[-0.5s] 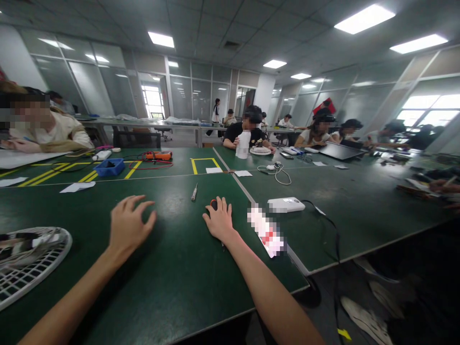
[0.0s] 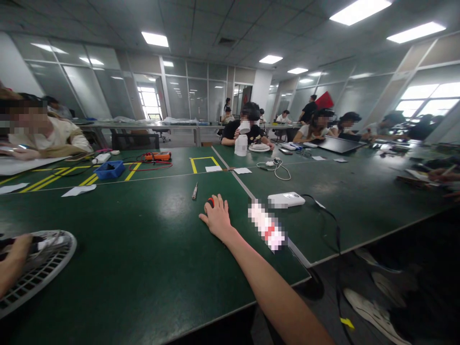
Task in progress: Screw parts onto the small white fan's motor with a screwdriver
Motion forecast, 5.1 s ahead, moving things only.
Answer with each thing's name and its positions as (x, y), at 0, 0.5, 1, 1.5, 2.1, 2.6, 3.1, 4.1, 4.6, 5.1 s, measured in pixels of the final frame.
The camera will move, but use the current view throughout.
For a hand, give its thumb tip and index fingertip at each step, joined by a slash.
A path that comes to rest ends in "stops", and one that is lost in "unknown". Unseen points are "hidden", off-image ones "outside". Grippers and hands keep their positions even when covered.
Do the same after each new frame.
small white fan with black motor: (42, 257) (62, 248) (145, 221) (167, 220) stops
red and black screwdriver: (215, 217) (215, 217) (215, 217) (215, 217) (215, 217) (215, 217) (213, 219) (210, 204) (211, 198) (212, 197)
right hand: (200, 215)/(204, 210) (200, 220)/(206, 221) (203, 225)/(204, 221) (203, 223)/(200, 219) (209, 205)/(207, 208) (197, 212)/(197, 214) (210, 203)/(204, 199) (208, 195)/(213, 191) (216, 195)/(222, 191) (217, 194)/(225, 191)

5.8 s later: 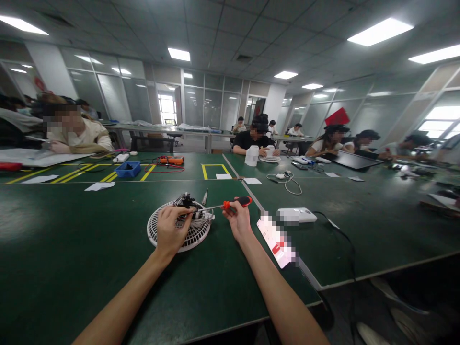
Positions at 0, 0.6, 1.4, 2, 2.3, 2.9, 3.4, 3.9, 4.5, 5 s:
left hand: (190, 213)/(190, 210) (189, 213)/(192, 209) (191, 210)/(180, 196) (190, 211)/(179, 198) (189, 211)/(178, 196) (189, 211)/(180, 198) (189, 211)/(168, 190) (188, 211)/(167, 191) (189, 211)/(172, 194) (193, 211)/(177, 196)

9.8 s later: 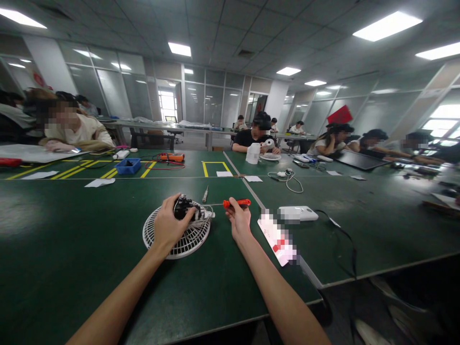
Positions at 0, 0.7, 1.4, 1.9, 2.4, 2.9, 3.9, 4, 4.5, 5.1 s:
right hand: (229, 198)/(235, 202) (229, 195)/(236, 201) (227, 198)/(235, 200) (224, 199)/(231, 200) (224, 197)/(227, 201) (223, 197)/(225, 203) (225, 198)/(230, 197) stops

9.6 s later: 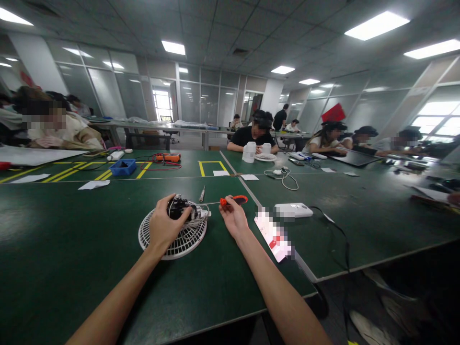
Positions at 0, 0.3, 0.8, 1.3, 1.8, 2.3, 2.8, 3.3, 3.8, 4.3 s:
left hand: (189, 207)/(175, 195) (189, 207)/(176, 195) (189, 207)/(175, 195) (189, 207)/(176, 195) (189, 208)/(175, 195) (189, 207)/(175, 195) (189, 207)/(175, 195) (190, 207)/(175, 195) (190, 207)/(176, 195) (178, 212)/(170, 198)
right hand: (225, 198)/(230, 197) (221, 197)/(225, 200) (222, 198)/(224, 199) (224, 195)/(225, 198) (224, 199)/(229, 198) (223, 203)/(230, 198) (225, 200)/(230, 197) (224, 202)/(226, 196) (227, 195)/(228, 202) (217, 209)/(219, 200)

